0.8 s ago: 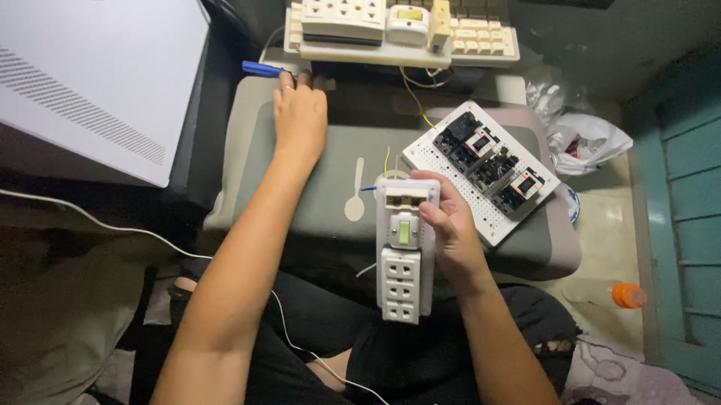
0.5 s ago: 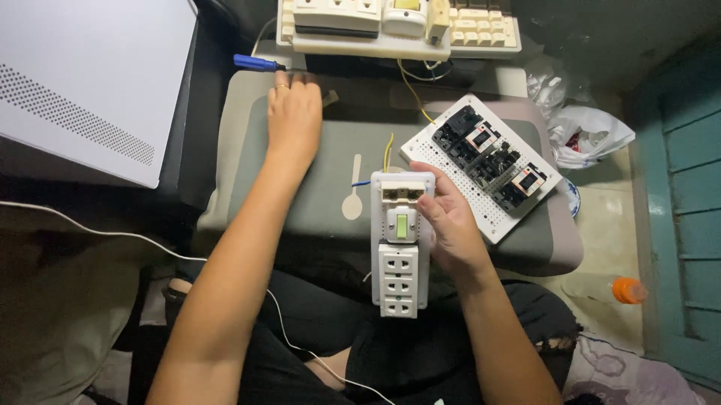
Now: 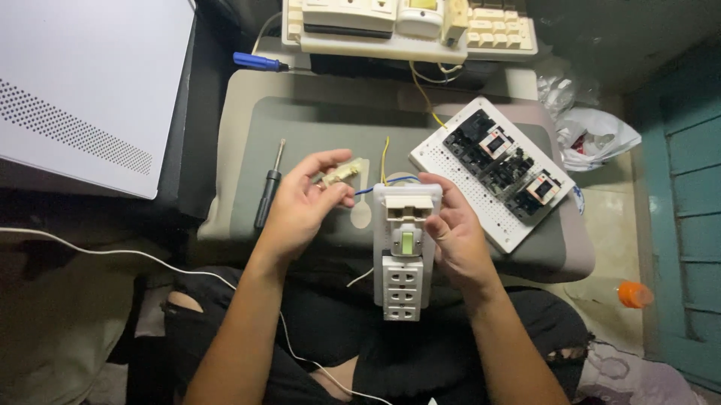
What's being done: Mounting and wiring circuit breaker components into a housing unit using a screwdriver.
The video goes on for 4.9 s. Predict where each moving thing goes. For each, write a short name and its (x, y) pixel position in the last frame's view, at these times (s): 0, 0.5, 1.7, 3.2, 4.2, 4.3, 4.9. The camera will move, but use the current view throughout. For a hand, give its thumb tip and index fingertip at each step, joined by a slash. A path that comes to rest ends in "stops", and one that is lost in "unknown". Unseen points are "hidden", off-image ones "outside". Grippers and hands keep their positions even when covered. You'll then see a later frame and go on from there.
white socket and switch board: (406, 252) (396, 253) (393, 260) (403, 251) (398, 257) stops
small cream fuse cover: (342, 173) (348, 179) (394, 209) (401, 248) stops
left hand: (346, 185)/(346, 152) (341, 177)/(348, 165) (391, 218)/(395, 196) (395, 252)/(401, 224) (397, 243)/(393, 239) (396, 239)/(392, 235) (395, 237)/(389, 236)
right hand: (428, 218)/(422, 174) (421, 209)/(411, 175) (420, 203)/(406, 180) (394, 265)/(426, 209) (390, 267)/(416, 201) (388, 264)/(412, 204) (397, 255)/(419, 208)

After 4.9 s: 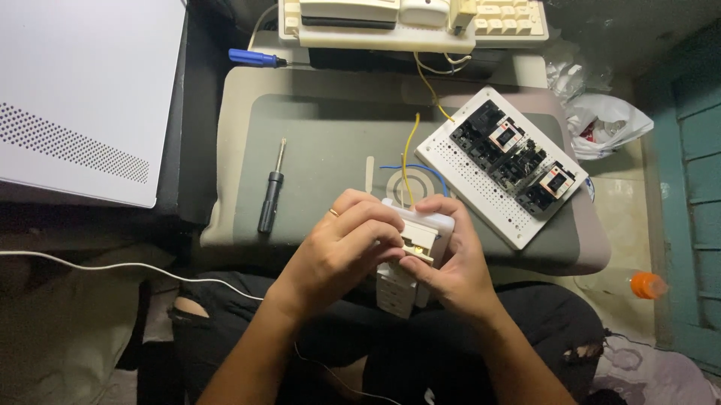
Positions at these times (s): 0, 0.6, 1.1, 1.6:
small cream fuse cover: (410, 252) (412, 247) (421, 248) (426, 208)
left hand: (405, 243)/(399, 242) (403, 238)/(401, 241) (410, 250)/(409, 212) (405, 251)/(395, 171)
right hand: (406, 259)/(428, 208) (403, 250)/(427, 215) (415, 255)/(440, 225) (439, 206)/(439, 190)

